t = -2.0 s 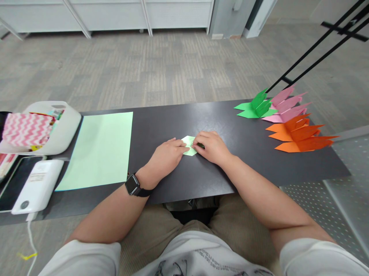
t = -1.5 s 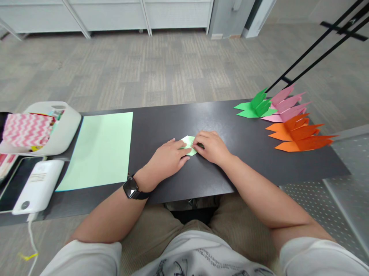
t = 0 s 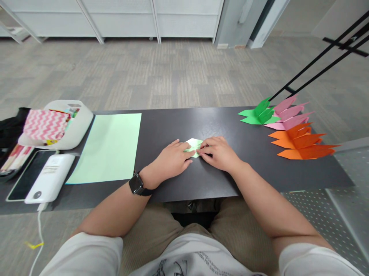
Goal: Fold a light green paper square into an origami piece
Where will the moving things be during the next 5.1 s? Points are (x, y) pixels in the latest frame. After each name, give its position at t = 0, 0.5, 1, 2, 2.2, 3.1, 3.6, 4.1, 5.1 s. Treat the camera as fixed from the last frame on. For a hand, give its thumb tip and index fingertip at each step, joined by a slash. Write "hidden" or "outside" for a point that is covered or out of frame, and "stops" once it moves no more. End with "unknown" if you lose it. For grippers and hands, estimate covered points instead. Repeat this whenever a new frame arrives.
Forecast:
left hand: (191, 161)/(195, 154) (190, 163)/(195, 155) (189, 162)/(194, 156) (182, 164)/(185, 156) (179, 160)/(183, 153) (180, 165)/(183, 157) (176, 162)/(179, 157) (165, 159)/(167, 155) (184, 166)/(188, 158)

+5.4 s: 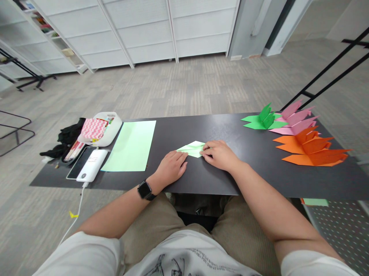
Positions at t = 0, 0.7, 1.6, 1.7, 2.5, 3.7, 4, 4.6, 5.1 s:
left hand: (186, 163)/(189, 156) (185, 155)/(187, 155) (195, 151)/(195, 153) (195, 151)/(195, 153) (190, 142)/(192, 144) (191, 149)/(193, 147) (191, 148)/(194, 144) (194, 154)/(193, 155) (195, 153)/(195, 154)
right hand: (204, 155)/(201, 156) (211, 154)/(209, 156) (202, 154)/(199, 151) (202, 153)/(198, 151) (222, 133)/(221, 120) (214, 144)/(205, 140) (203, 157)/(197, 156) (203, 157)/(200, 152) (201, 153)/(201, 154)

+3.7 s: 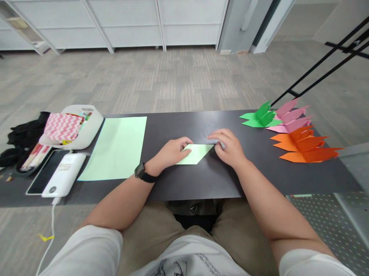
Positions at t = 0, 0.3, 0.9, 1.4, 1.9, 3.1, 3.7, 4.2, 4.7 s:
light green folded origami paper: (195, 153) (192, 153) (197, 147) stops
left hand: (190, 150)/(192, 147) (189, 148)/(193, 143) (194, 155)/(192, 156) (195, 154)/(194, 155) (192, 154)/(193, 151) (189, 155)/(195, 157) (194, 165)/(197, 157) (194, 167)/(196, 157) (200, 171)/(201, 157)
right hand: (216, 144)/(206, 140) (203, 158)/(196, 158) (203, 158)/(199, 152) (201, 153)/(201, 155) (201, 152)/(202, 155) (201, 151)/(201, 152) (200, 151)/(201, 152) (204, 152)/(202, 151) (207, 150)/(206, 148)

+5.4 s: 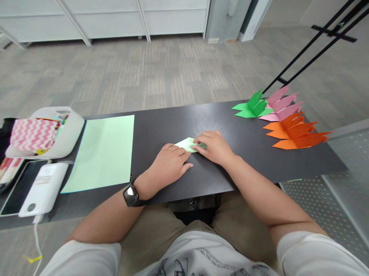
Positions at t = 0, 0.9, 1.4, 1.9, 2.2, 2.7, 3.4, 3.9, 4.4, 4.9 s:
left hand: (192, 165)/(190, 156) (177, 161)/(175, 159) (194, 168)/(194, 158) (195, 168)/(194, 155) (196, 164)/(194, 155) (182, 145)/(184, 143) (191, 151)/(189, 143) (188, 148)/(191, 148) stops
right hand: (195, 147)/(195, 145) (192, 149)/(192, 146) (192, 149)/(192, 146) (198, 148)/(195, 144) (204, 144)/(193, 144) (200, 149)/(190, 150) (195, 146)/(192, 146) stops

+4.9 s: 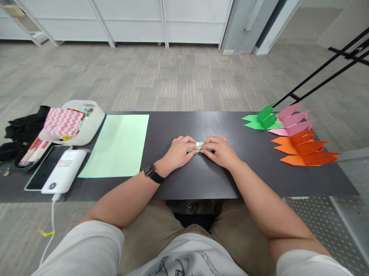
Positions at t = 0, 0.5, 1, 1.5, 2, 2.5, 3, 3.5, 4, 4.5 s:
left hand: (197, 151)/(197, 152) (196, 149)/(195, 149) (192, 152)/(198, 152) (191, 151)/(198, 152) (190, 152)/(198, 153) (195, 156)/(199, 153) stops
right hand: (202, 150)/(201, 152) (203, 148)/(203, 150) (202, 148)/(202, 149) (203, 148)/(202, 150) (203, 147)/(201, 149) (202, 148)/(201, 149) (209, 148)/(207, 144) stops

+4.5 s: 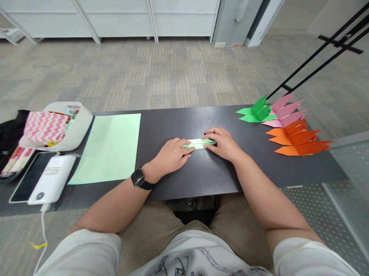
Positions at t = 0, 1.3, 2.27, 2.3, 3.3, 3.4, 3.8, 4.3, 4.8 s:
left hand: (190, 155)/(195, 150) (189, 155)/(195, 150) (189, 155)/(195, 150) (189, 155)/(195, 150) (186, 155)/(190, 152) (186, 154)/(189, 152) (181, 155)/(182, 154) (189, 150)/(193, 142) (193, 150)/(193, 147)
right hand: (205, 145)/(201, 140) (202, 150)/(198, 150) (208, 149)/(204, 150) (208, 148)/(204, 149) (200, 149)/(194, 148) (200, 149)/(194, 148) (200, 149)/(194, 148) (200, 151)/(193, 149) (201, 149)/(197, 147)

